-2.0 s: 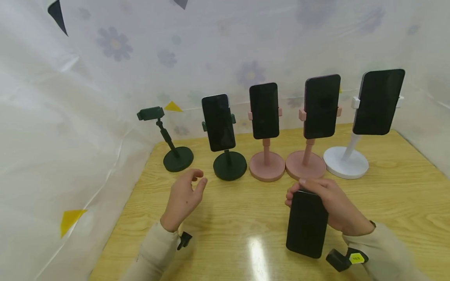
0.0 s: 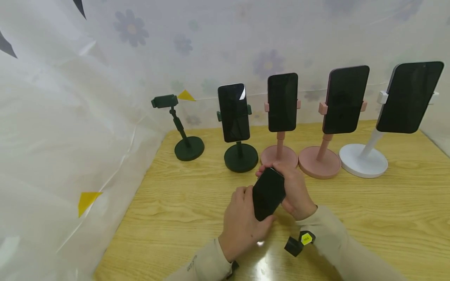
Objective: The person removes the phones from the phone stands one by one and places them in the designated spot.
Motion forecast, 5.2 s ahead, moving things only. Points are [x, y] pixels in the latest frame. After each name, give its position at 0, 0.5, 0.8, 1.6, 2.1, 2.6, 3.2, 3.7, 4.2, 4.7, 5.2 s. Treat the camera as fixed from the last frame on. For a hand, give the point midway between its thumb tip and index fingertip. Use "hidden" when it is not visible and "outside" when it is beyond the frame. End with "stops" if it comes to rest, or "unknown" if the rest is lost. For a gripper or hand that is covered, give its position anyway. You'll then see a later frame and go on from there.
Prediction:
black smartphone: [268, 194] [247, 186] [205, 171] [178, 177] stops
left hand: [266, 201] [245, 195] [206, 182] [181, 187] [182, 188] [182, 190] [182, 188] [194, 166] [225, 157] [239, 142] [229, 133]
right hand: [272, 162] [265, 165] [271, 170] [277, 176] [279, 184] [279, 188] [282, 190] [289, 184] [299, 179] [304, 180] [303, 180]

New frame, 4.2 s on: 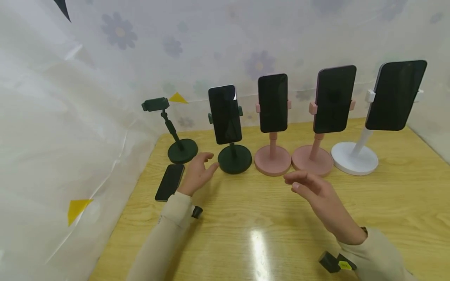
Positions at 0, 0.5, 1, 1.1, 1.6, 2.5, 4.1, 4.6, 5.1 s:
black smartphone with silver edge: [225, 115] [225, 115] [225, 115] [225, 115] [224, 115] [228, 125] [290, 171] stops
dark green phone stand: [233, 149] [234, 148] [233, 149] [233, 149] [234, 149] [232, 156] [282, 208] stops
left hand: [218, 159] [232, 143] [222, 135] [224, 136] [234, 138] [236, 136] [290, 185] [285, 180] [288, 182]
right hand: [292, 179] [297, 180] [295, 180] [296, 181] [297, 183] [297, 182] [312, 176] [309, 155] [289, 131]

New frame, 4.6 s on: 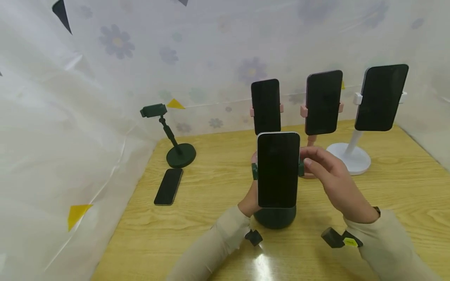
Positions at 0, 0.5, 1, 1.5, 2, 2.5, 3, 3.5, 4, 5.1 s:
black smartphone with silver edge: [278, 170] [279, 170] [277, 170] [278, 170] [277, 169] [279, 164] [279, 164] [279, 158] [278, 156] [279, 153]
left hand: [280, 181] [283, 183] [282, 180] [284, 177] [285, 178] [290, 177] stops
right hand: [300, 156] [279, 134] [267, 135] [264, 136] [262, 136] [265, 129] [264, 128] [265, 121] [261, 119] [260, 116]

